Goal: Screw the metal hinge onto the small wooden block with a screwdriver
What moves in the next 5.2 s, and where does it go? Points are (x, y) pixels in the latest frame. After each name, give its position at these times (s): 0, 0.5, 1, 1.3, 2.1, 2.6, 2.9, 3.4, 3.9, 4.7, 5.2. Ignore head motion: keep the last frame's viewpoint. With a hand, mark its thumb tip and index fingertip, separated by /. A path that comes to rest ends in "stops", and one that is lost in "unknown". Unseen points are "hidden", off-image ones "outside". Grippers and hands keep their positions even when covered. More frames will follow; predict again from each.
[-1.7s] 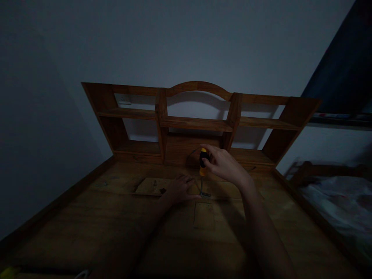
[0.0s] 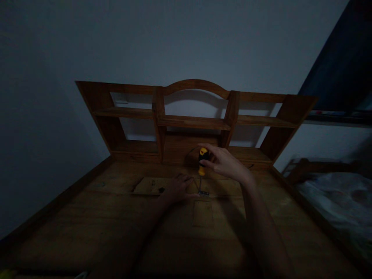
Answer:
right hand: (203, 162)/(198, 146) (203, 160)/(197, 145) (201, 159)/(197, 145) (198, 158)/(200, 152) (202, 157)/(198, 147) (202, 157)/(202, 150) (202, 158)/(201, 151) (202, 158)/(198, 148) (203, 155)/(200, 149) (201, 154)/(203, 148) (200, 155)/(203, 153)

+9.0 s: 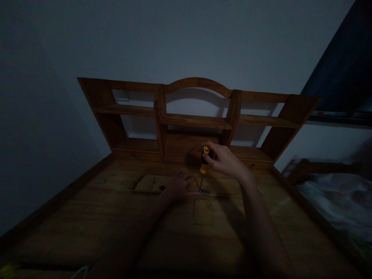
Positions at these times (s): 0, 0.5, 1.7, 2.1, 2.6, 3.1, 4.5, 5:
yellow and black screwdriver: (204, 164) (204, 164) (203, 164) (202, 164) (206, 160) (219, 148) (240, 142) (235, 143)
right hand: (206, 156)/(201, 148) (203, 155)/(203, 151) (201, 156)/(200, 149) (201, 156)/(200, 148) (206, 153)/(203, 144) (221, 143)/(220, 131) (241, 137)/(241, 125) (238, 137)/(237, 126)

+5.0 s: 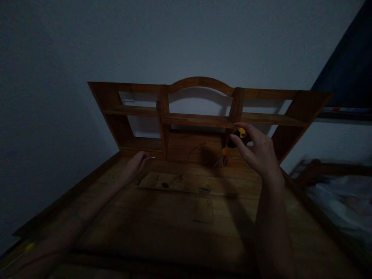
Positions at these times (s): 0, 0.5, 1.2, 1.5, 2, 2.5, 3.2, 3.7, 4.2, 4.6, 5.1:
yellow and black screwdriver: (232, 143) (232, 143) (232, 144) (230, 144) (227, 149) (224, 153) (217, 158) (213, 159) (213, 160) stops
left hand: (151, 158)/(150, 160) (209, 185)/(209, 186) (208, 184)/(210, 187) (208, 186)/(210, 187) (210, 188)/(212, 187) (210, 189)/(212, 189) (212, 188)/(210, 188) (211, 188)/(209, 188) (212, 198)/(209, 182) (199, 197)/(201, 177) (200, 195)/(201, 178)
right hand: (235, 137)/(235, 125) (236, 136)/(234, 127) (234, 137)/(234, 127) (231, 138)/(232, 128) (228, 141)/(228, 132) (225, 144)/(225, 136) (215, 149)/(214, 142) (209, 151)/(212, 148) (211, 150)/(211, 149) (211, 151)/(210, 150) (211, 154)/(214, 153)

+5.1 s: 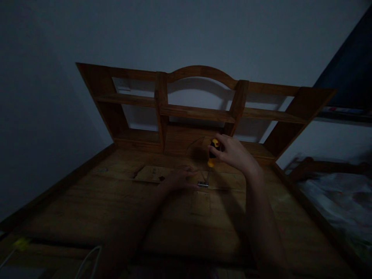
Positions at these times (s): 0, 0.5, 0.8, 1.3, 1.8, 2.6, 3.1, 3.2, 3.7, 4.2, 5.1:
right hand: (212, 147)/(215, 147) (211, 148)/(211, 145) (210, 147)/(212, 144) (213, 147)/(209, 141) (213, 148)/(210, 141) (212, 146)/(212, 141) (214, 147)/(214, 143) (213, 146)/(212, 139) (212, 144)/(211, 141) (211, 146)/(212, 143) (210, 147)/(213, 144)

